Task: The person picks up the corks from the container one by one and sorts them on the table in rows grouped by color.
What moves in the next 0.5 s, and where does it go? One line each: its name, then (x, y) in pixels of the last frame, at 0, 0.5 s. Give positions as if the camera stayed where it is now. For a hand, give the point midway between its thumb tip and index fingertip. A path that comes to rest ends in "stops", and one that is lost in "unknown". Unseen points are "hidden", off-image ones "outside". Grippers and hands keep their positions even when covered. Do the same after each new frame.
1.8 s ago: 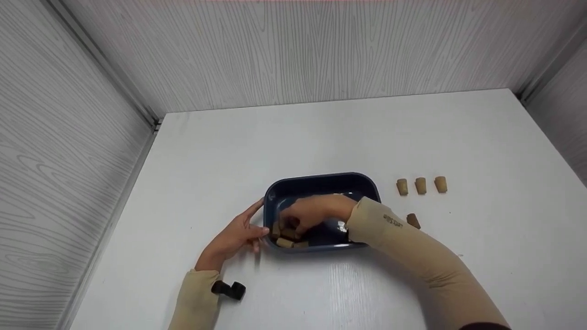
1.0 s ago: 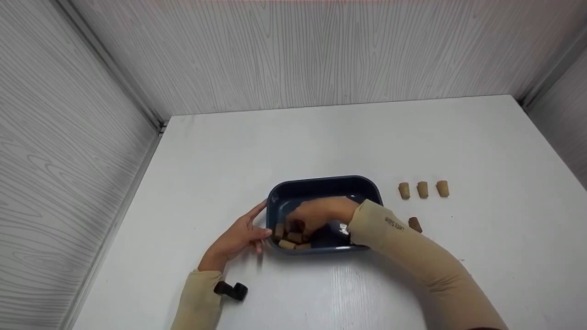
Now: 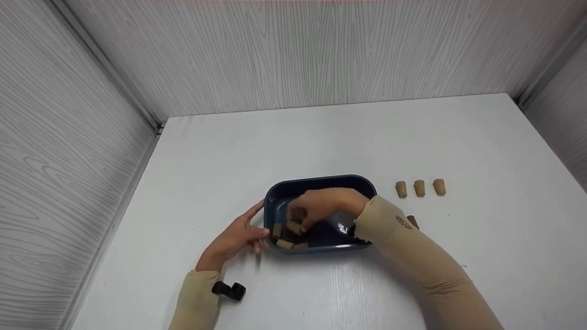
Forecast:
dark brown cork: (294, 227) (300, 215)
right hand: (293, 222) (299, 210)

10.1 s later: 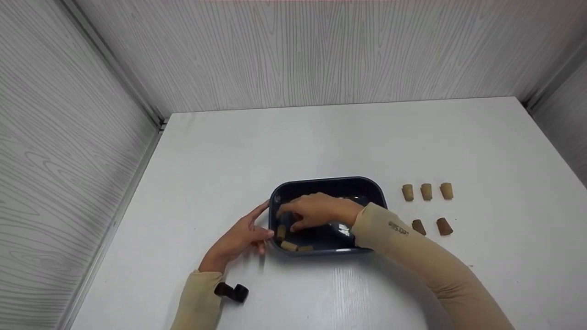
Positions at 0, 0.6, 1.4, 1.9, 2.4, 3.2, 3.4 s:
dark brown cork: (282, 232) (282, 232) (284, 233) (284, 233) (295, 231) (310, 210) (323, 202)
right hand: (280, 219) (287, 226) (281, 226) (282, 228) (297, 225) (308, 204) (322, 196)

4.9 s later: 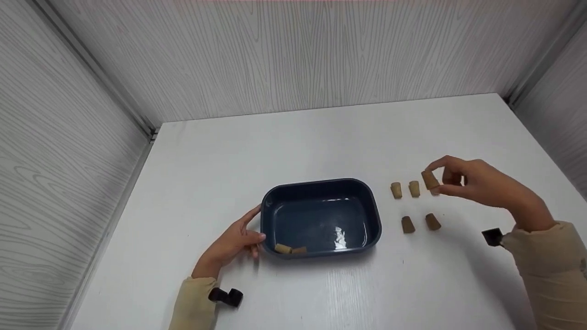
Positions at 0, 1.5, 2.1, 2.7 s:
dark brown cork: (430, 180) (455, 218) stops
right hand: (427, 179) (452, 216) stops

